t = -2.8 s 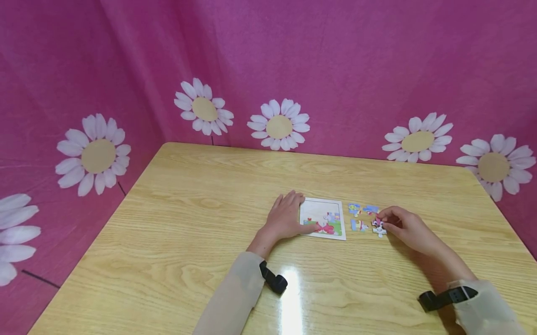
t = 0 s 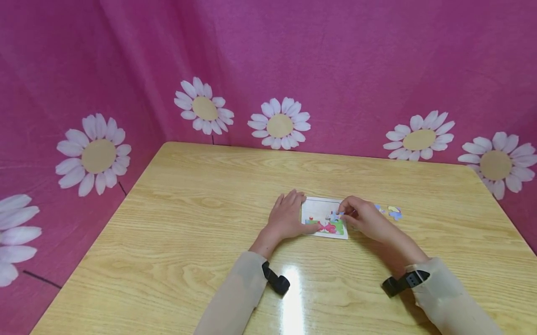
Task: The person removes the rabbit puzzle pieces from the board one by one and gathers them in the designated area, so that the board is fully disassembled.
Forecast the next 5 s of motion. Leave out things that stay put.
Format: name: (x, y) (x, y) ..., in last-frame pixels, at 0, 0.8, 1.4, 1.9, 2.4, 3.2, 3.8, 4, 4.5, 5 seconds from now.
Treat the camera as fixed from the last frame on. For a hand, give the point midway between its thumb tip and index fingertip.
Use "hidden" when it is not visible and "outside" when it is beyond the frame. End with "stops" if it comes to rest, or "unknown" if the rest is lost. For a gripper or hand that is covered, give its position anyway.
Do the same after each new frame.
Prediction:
light blue puzzle piece: (336, 217) (336, 216) (339, 217) (356, 220) (376, 223) (399, 225) stops
right hand: (341, 213) (341, 213) (345, 212) (362, 216) (381, 218) (403, 221) (403, 223) (403, 223) (402, 223) (396, 220)

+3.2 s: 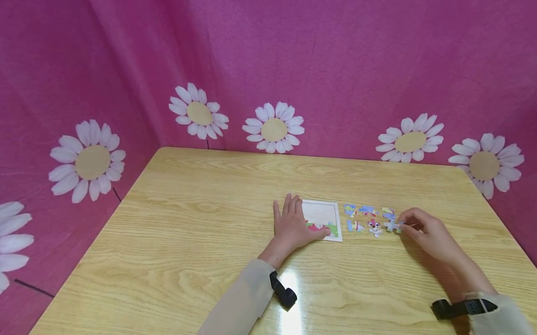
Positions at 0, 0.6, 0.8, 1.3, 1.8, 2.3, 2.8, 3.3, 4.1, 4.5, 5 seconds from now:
right hand: (396, 221) (397, 223) (396, 223) (395, 223) (390, 221) (364, 219) (337, 219) (315, 222) (310, 222) (310, 222) (312, 218)

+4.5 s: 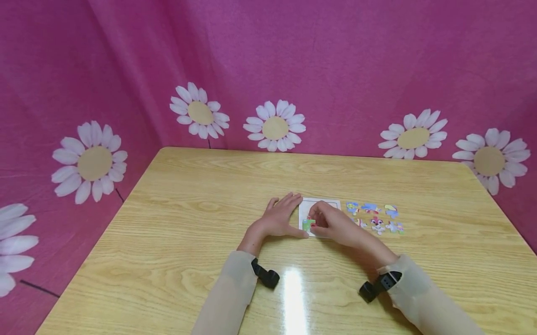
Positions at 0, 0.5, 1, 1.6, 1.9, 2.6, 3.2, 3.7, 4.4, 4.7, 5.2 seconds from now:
green corner puzzle piece with orange tab: (308, 225) (309, 225) (321, 227) (339, 233) (349, 237) (361, 243) stops
right hand: (312, 220) (314, 217) (326, 218) (342, 225) (352, 229) (363, 234) (361, 235) (361, 232) (338, 226) (329, 224) (325, 223)

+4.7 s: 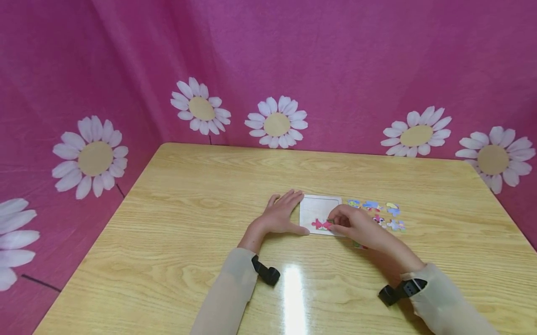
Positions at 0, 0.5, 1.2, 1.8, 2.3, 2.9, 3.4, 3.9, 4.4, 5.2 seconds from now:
red puzzle piece: (321, 224) (320, 224) (321, 224) (327, 225) (346, 228) (366, 235) (380, 239) (384, 242) (384, 242) (381, 245)
right hand: (330, 222) (326, 221) (329, 220) (335, 219) (353, 223) (372, 227) (385, 232) (388, 234) (387, 235) (371, 226)

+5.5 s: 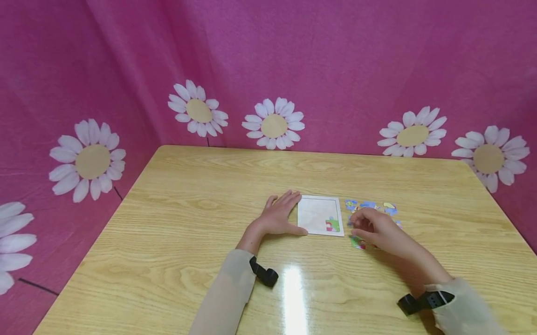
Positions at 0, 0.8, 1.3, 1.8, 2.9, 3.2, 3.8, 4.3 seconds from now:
green and red corner puzzle piece: (333, 224) (333, 224) (333, 224) (335, 224) (378, 236) (388, 238) (404, 244) (405, 244)
right hand: (350, 225) (332, 222) (336, 221) (340, 217) (381, 227) (389, 229) (405, 234) (406, 233)

